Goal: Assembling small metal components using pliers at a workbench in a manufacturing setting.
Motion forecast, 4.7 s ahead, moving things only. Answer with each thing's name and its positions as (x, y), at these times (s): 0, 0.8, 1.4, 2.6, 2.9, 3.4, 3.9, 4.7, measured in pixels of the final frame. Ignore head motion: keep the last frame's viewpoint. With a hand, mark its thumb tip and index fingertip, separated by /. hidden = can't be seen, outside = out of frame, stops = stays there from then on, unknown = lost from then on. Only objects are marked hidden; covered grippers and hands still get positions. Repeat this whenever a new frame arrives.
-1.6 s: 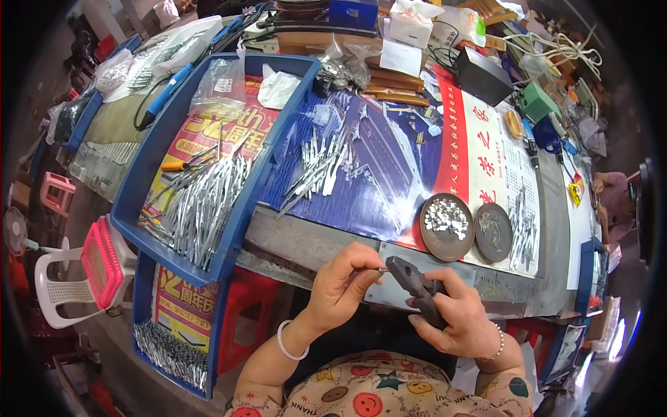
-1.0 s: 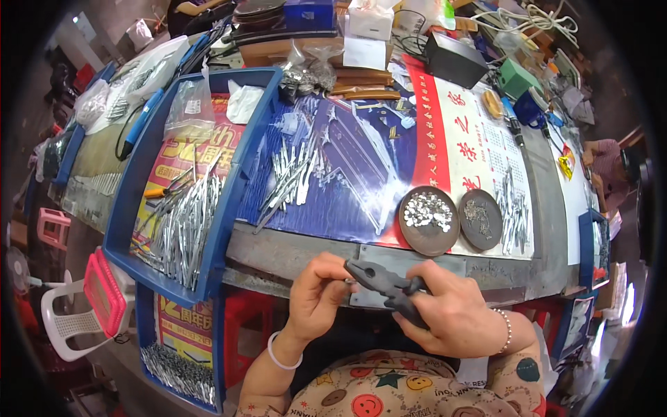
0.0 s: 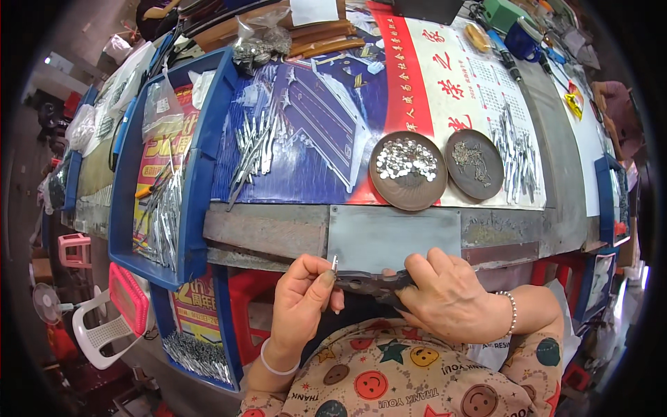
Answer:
black-handled pliers: (377, 283) (378, 283) (377, 290) (352, 317) (355, 328) (359, 321) (351, 324) (340, 327)
left hand: (327, 272)/(332, 271) (328, 274)/(331, 274) (333, 274)/(335, 276) (210, 379)/(202, 374) outside outside (246, 387)/(229, 381) (234, 373)/(230, 374)
right hand: (405, 313)/(408, 289) (403, 317)/(411, 299) (404, 323)/(413, 307) (374, 350)/(384, 330) (373, 356)/(384, 338) (372, 356)/(382, 339) (363, 362)/(373, 347) (361, 352)/(365, 336)

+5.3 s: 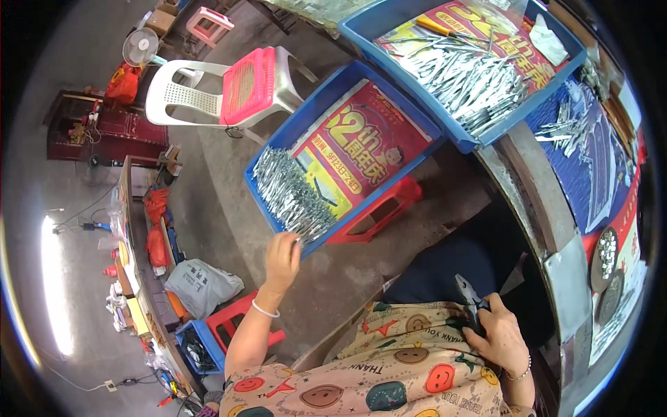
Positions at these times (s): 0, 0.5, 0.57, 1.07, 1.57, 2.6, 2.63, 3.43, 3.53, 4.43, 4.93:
black-handled pliers: (472, 302) (474, 302) (474, 303) (474, 303) (514, 318) (520, 320) (518, 322) (569, 296) (575, 291) (582, 284) (552, 296)
slim silver metal component: (552, 138) (552, 138) (552, 138) (552, 138) (551, 137) (550, 137) (551, 138) (583, 243) (586, 244) (578, 250) (565, 257)
left hand: (299, 242)/(297, 236) (300, 224)/(300, 221) (300, 225)/(301, 222) (300, 229)/(298, 226) (478, 332)/(476, 324) (537, 132)/(544, 127) (539, 132)/(546, 127) (573, 247)/(578, 239) (574, 248)/(581, 241) (571, 251)/(575, 244) (558, 248)/(560, 252)
right hand: (468, 335)/(483, 325) (469, 333)/(483, 326) (470, 333)/(484, 325) (471, 332)/(481, 323) (494, 351)/(496, 341) (510, 346)/(509, 336) (508, 347)/(508, 336) (548, 323)/(555, 318) (554, 317)/(561, 312) (567, 320)/(581, 318) (536, 338)/(553, 321)

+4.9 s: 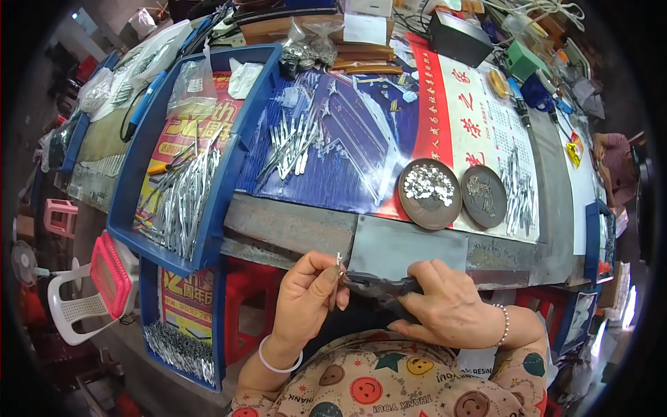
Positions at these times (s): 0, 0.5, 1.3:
left hand: (327, 269)/(336, 267) (340, 273)/(344, 274) (342, 276)/(344, 278)

